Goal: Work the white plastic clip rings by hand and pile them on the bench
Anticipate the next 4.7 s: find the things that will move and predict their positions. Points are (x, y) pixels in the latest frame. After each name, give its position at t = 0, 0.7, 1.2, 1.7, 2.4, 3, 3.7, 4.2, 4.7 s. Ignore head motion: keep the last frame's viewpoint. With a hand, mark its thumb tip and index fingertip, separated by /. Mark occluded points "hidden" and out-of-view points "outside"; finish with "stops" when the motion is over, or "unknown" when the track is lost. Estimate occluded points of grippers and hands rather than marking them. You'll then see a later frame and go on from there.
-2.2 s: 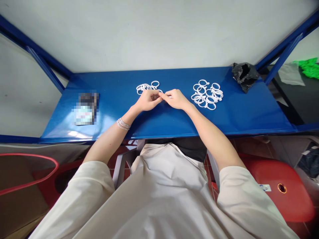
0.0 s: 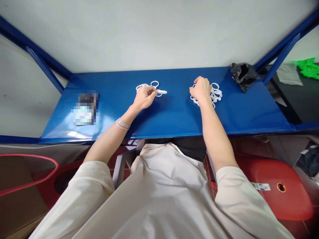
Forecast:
white plastic clip ring: hidden (188, 81) (166, 92) (166, 94) (164, 96) (163, 96) (163, 92) (161, 92) (160, 91)
left hand: (156, 92)/(155, 96) (151, 94)/(148, 97) (162, 94)/(160, 94) (167, 102)/(164, 91) (166, 96)/(159, 95) (167, 99)/(161, 102) (163, 89)/(157, 99) (161, 85)/(158, 94) (159, 85)/(156, 89)
right hand: (185, 80)/(191, 81) (179, 81)/(179, 79) (163, 90)/(167, 86) (162, 94)/(164, 90) (158, 85)/(166, 96) (155, 80)/(166, 96) (158, 80)/(165, 90) (157, 98)/(159, 88) (157, 98)/(158, 89)

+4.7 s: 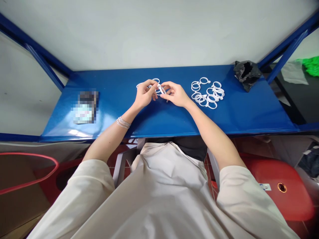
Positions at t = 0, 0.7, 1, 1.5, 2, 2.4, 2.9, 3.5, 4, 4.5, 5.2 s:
left hand: (160, 83)/(157, 87) (167, 95)/(161, 95) (167, 94)/(161, 95) (165, 92)/(161, 94) (165, 92)/(162, 95) (165, 93)/(162, 95) (165, 94)/(162, 96) (166, 95)/(162, 97) stops
right hand: (158, 97)/(159, 87) (164, 93)/(163, 96) (162, 91)/(165, 99) (162, 91)/(166, 97) (162, 93)/(169, 98) (164, 94)/(171, 98) stops

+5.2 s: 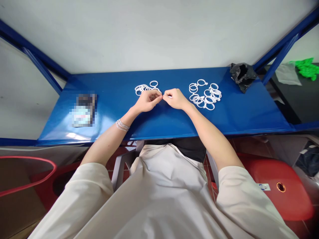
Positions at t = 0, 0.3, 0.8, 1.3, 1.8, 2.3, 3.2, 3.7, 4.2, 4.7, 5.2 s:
white plastic clip ring: (193, 87) (193, 87) (193, 87) (193, 87) (193, 87) (182, 90) (164, 95) (161, 97) (160, 97) (163, 94) (162, 94)
left hand: (164, 98)/(161, 99) (164, 98)/(161, 99) (165, 98)/(162, 99) (166, 98)/(161, 100) (166, 99)/(161, 101) (155, 91)/(152, 92) (164, 94)/(159, 92) (162, 95)/(160, 96) (161, 97)/(154, 100) (162, 93)/(160, 98) (162, 91)/(158, 94)
right hand: (163, 96)/(169, 100) (163, 95)/(169, 100) (163, 95)/(168, 101) (158, 87)/(164, 102) (157, 88)/(165, 101) (184, 79)/(187, 79) (164, 91)/(165, 91) (155, 97)/(161, 98) (156, 102)/(169, 100) (157, 99)/(163, 92) (159, 95)/(158, 95)

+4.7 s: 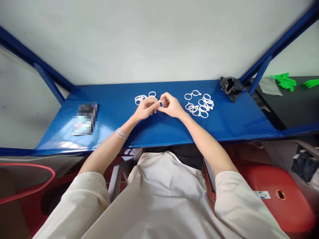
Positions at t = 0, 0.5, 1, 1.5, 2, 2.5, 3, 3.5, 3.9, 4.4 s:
right hand: (156, 108)/(161, 101) (158, 104)/(157, 104) (159, 100)/(158, 107) (160, 100)/(159, 107) (157, 107)/(157, 103) (156, 109)/(157, 108) (156, 107)/(155, 104) (159, 102)/(165, 106) (163, 101)/(170, 106) (161, 104)/(169, 108)

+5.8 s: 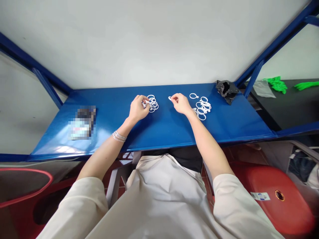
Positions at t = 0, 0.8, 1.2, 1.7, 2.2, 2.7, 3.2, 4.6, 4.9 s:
white plastic clip ring: (172, 99) (155, 106) (156, 107) (158, 111) (157, 112) (156, 107) (157, 106) (159, 106) (157, 109)
left hand: (148, 105)/(148, 102) (157, 104)/(155, 104) (158, 107)/(155, 107) (161, 109)/(157, 113) (161, 109)/(156, 117) (156, 103)/(155, 111) (157, 105)/(158, 105) (160, 109)/(155, 109) (161, 110)/(157, 111)
right hand: (172, 100)/(171, 101) (155, 110)/(156, 107) (155, 109)/(157, 110) (153, 102)/(162, 111) (151, 100)/(161, 114) (155, 103)/(159, 109) (155, 107)/(161, 112) (157, 108)/(156, 110) (159, 108)/(159, 113)

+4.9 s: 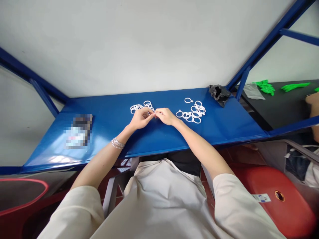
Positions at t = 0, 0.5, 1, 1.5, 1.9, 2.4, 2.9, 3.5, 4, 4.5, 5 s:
white plastic clip ring: (153, 114) (152, 113) (151, 113) (152, 111) (149, 109) hidden hidden hidden hidden hidden hidden
white plastic clip ring: (179, 114) (179, 114) (179, 114) (179, 114) (179, 113) (160, 112) (155, 114) stops
left hand: (157, 115)/(153, 116) (156, 113)/(154, 116) (156, 113)/(153, 116) (155, 113)/(154, 109) (146, 108)/(146, 106) (154, 111)/(152, 110) (157, 114)/(154, 116) (155, 113)/(151, 117) (155, 112)/(152, 116) (155, 110)/(151, 112) (154, 112)/(151, 112)
right hand: (155, 113)/(156, 118) (155, 111)/(160, 116) (158, 107)/(165, 112) (152, 109)/(152, 112) (172, 109)/(176, 108) (160, 111)/(161, 111) (153, 116)/(156, 116) (149, 118)/(158, 117) (151, 114)/(154, 116) (152, 113)/(154, 114) (153, 116)/(154, 116)

